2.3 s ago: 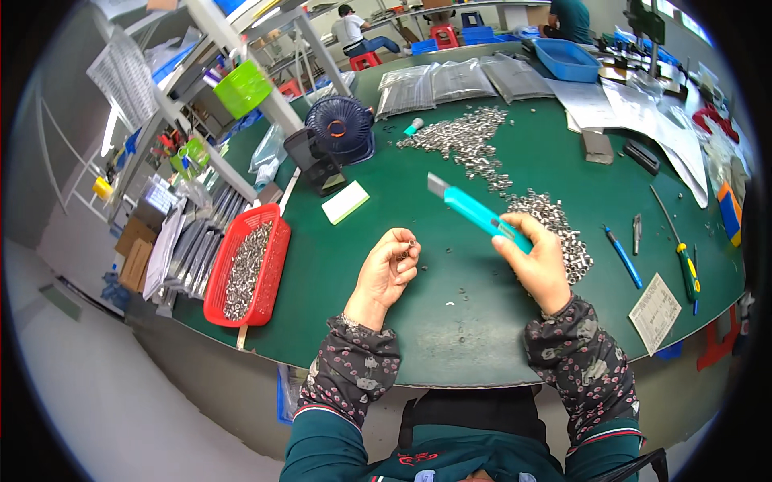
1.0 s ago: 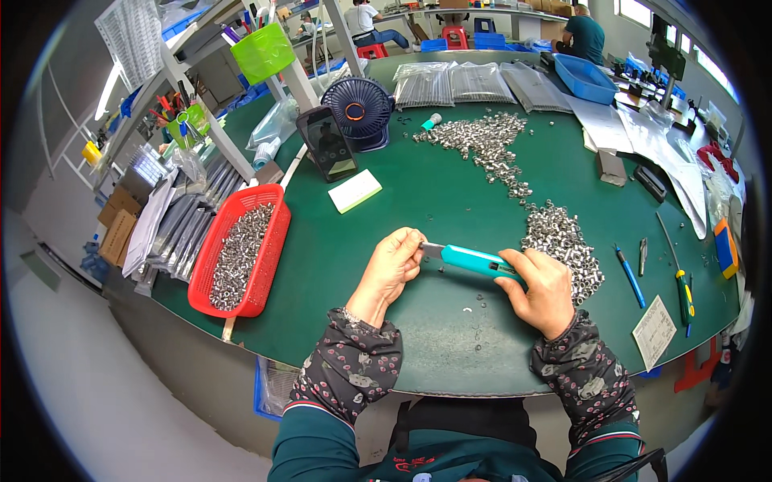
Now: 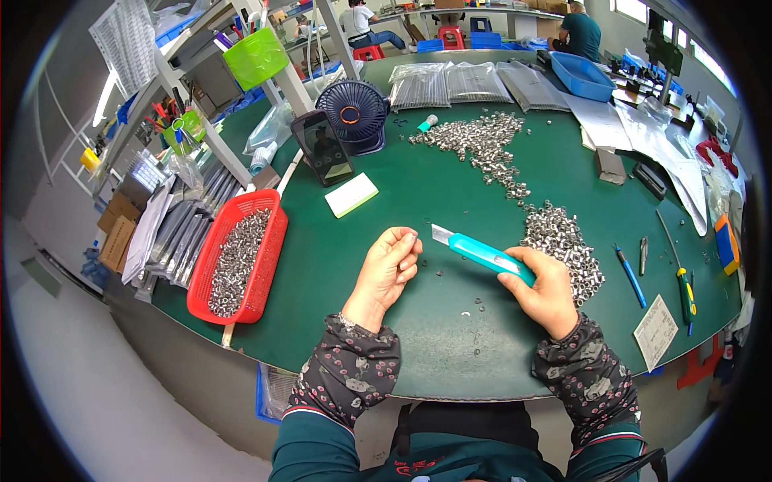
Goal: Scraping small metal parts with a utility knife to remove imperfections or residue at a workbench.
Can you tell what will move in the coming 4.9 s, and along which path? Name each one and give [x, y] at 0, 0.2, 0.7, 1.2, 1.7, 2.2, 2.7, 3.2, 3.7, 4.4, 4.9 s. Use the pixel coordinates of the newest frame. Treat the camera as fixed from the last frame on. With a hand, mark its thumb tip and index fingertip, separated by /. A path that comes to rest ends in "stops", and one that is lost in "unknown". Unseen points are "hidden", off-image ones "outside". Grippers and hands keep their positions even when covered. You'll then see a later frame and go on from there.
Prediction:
left hand: [407, 234]/[415, 233] [407, 235]/[415, 234] [408, 235]/[418, 239] [407, 233]/[418, 237] [413, 237]/[422, 241] [406, 232]/[416, 237] [414, 238]/[423, 242] [408, 234]/[418, 238] [406, 234]/[417, 237] [408, 232]/[416, 250] [405, 232]/[418, 236]

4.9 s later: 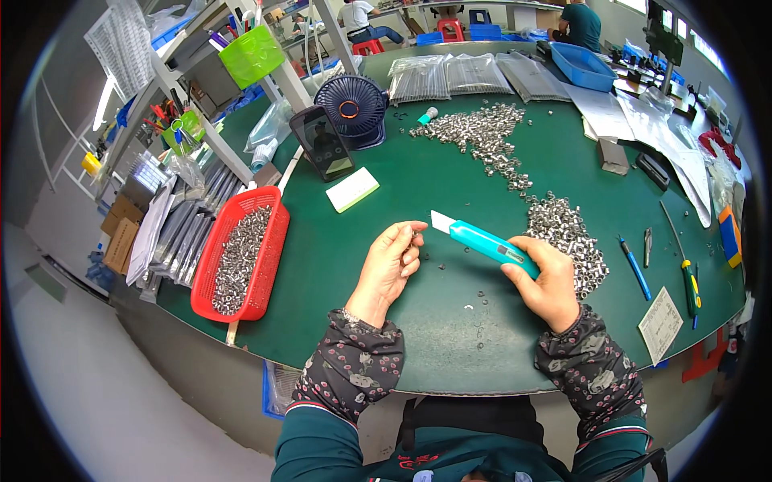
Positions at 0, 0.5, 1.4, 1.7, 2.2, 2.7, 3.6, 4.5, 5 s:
teal utility knife: [485, 243] [479, 253] [586, 160] [577, 162] [538, 178] [474, 254] [473, 260] [478, 249] [473, 257]
small metal part: hidden hidden hidden [512, 237] [464, 229] [417, 229] stops
left hand: [407, 226]/[419, 229] [410, 227]/[419, 227] [457, 226]/[457, 229] [507, 245]/[505, 236] [458, 231]/[458, 224] [408, 231]/[412, 223] [409, 226]/[421, 231] stops
right hand: [508, 267]/[516, 244] [502, 275]/[507, 252] [589, 205]/[589, 193] [581, 202]/[581, 192] [550, 216]/[552, 201] [498, 277]/[501, 257] [497, 281]/[501, 262] [502, 274]/[506, 254] [497, 278]/[502, 259]

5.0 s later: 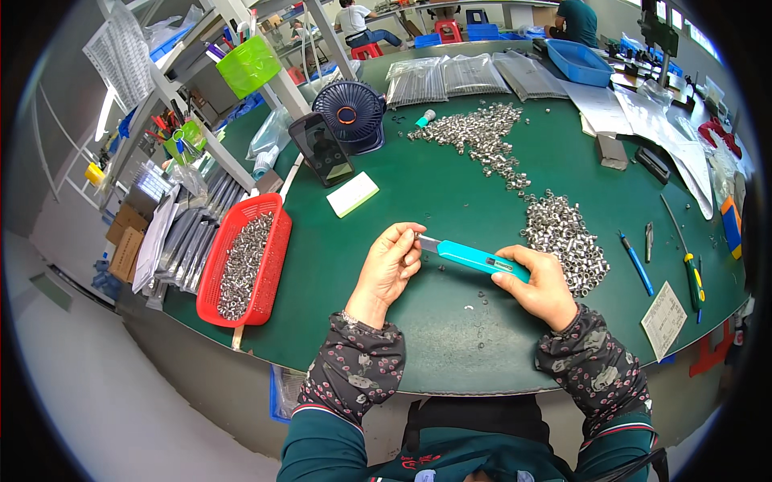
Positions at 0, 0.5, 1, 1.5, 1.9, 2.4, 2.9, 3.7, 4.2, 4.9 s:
teal utility knife: [472, 258] [486, 233] [478, 249] [474, 255] [478, 243] [577, 155] [558, 161] [471, 254] stops
small metal part: hidden hidden hidden hidden hidden hidden [505, 231] [416, 228] [419, 235] [420, 240]
left hand: [407, 230]/[420, 230] [403, 226]/[416, 244] [402, 227]/[416, 236] [407, 230]/[418, 230] [404, 230]/[417, 240] [462, 232]/[462, 235] [497, 233]/[491, 226] [409, 227]/[418, 224] [409, 228]/[418, 229] [410, 226]/[420, 238]
right hand: [496, 278]/[500, 259] [511, 261]/[520, 238] [503, 271]/[509, 248] [499, 275]/[505, 254] [504, 268]/[510, 247] [583, 198]/[575, 190] [566, 198]/[563, 190] [496, 275]/[493, 266] [495, 277]/[497, 266] [502, 273]/[508, 250]

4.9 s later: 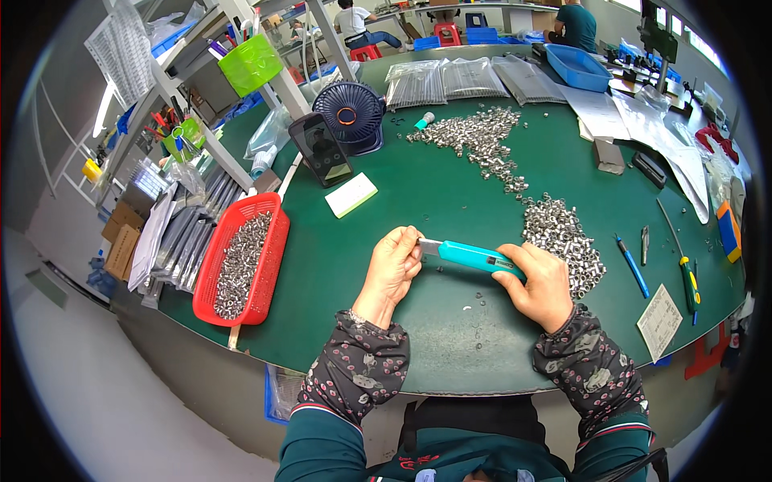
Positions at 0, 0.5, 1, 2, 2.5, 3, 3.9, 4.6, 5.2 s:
teal utility knife: [470, 255] [481, 242] [483, 242] [472, 256] [471, 261] [478, 249] [473, 257] [477, 250] [469, 255]

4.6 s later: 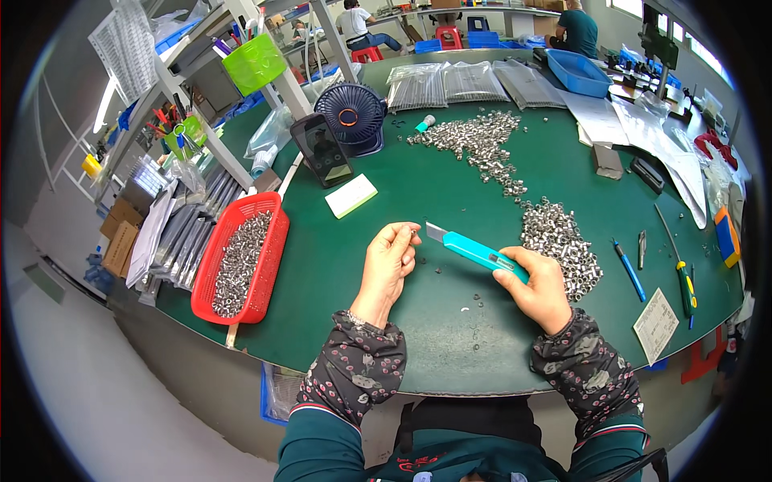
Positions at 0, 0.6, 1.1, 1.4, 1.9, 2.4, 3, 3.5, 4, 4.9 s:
teal utility knife: [476, 252] [468, 256] [482, 244] [474, 256] [486, 229] [503, 217] [545, 175] [563, 166] [551, 170] [472, 257]
small metal part: hidden hidden hidden hidden hidden hidden hidden hidden [511, 248] [416, 233]
left hand: [407, 227]/[416, 229] [412, 230]/[421, 236] [406, 225]/[417, 223] [409, 228]/[415, 226] [413, 232]/[418, 230] [295, 214]/[292, 205] [333, 217]/[334, 220] [512, 250]/[513, 239] [507, 252]/[505, 243] [409, 231]/[416, 226]
right hand: [498, 273]/[506, 254] [495, 280]/[502, 258] [504, 268]/[510, 247] [495, 277]/[499, 259] [510, 261]/[517, 241] [522, 249]/[528, 235] [555, 216]/[553, 209] [572, 206]/[561, 200] [562, 208]/[554, 204] [496, 278]/[500, 264]

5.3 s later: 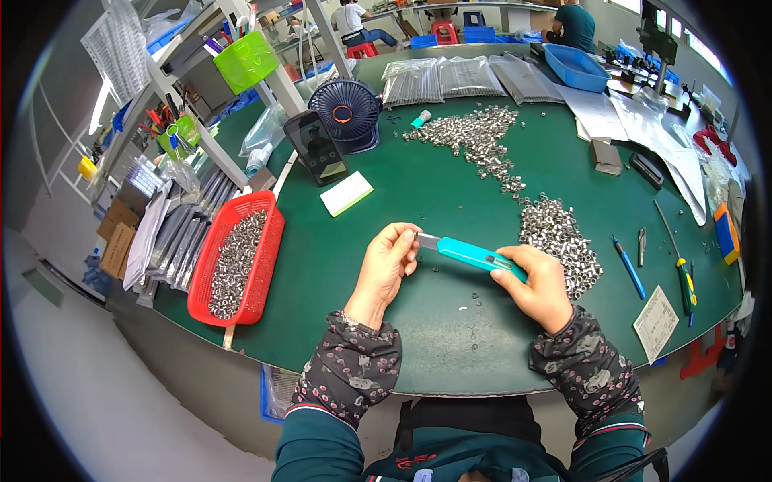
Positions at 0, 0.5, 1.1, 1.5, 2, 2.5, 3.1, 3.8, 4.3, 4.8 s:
teal utility knife: [470, 254] [474, 251] [468, 259] [469, 259] [469, 253] [469, 260] [497, 222] [478, 251] [469, 259] [478, 239]
left hand: [411, 233]/[418, 232] [404, 229]/[413, 225] [411, 234]/[418, 231] [410, 232]/[420, 237] [405, 227]/[414, 247] [399, 222]/[408, 244] [408, 225]/[417, 237] [409, 229]/[417, 227] [414, 233]/[420, 230] [407, 231]/[417, 236]
right hand: [495, 275]/[499, 261] [497, 273]/[503, 255] [493, 278]/[494, 266] [494, 277]/[499, 260] [499, 273]/[506, 252] [495, 280]/[499, 259] [525, 251]/[528, 228] [496, 277]/[503, 256] [493, 280]/[494, 264] [506, 267]/[511, 240]

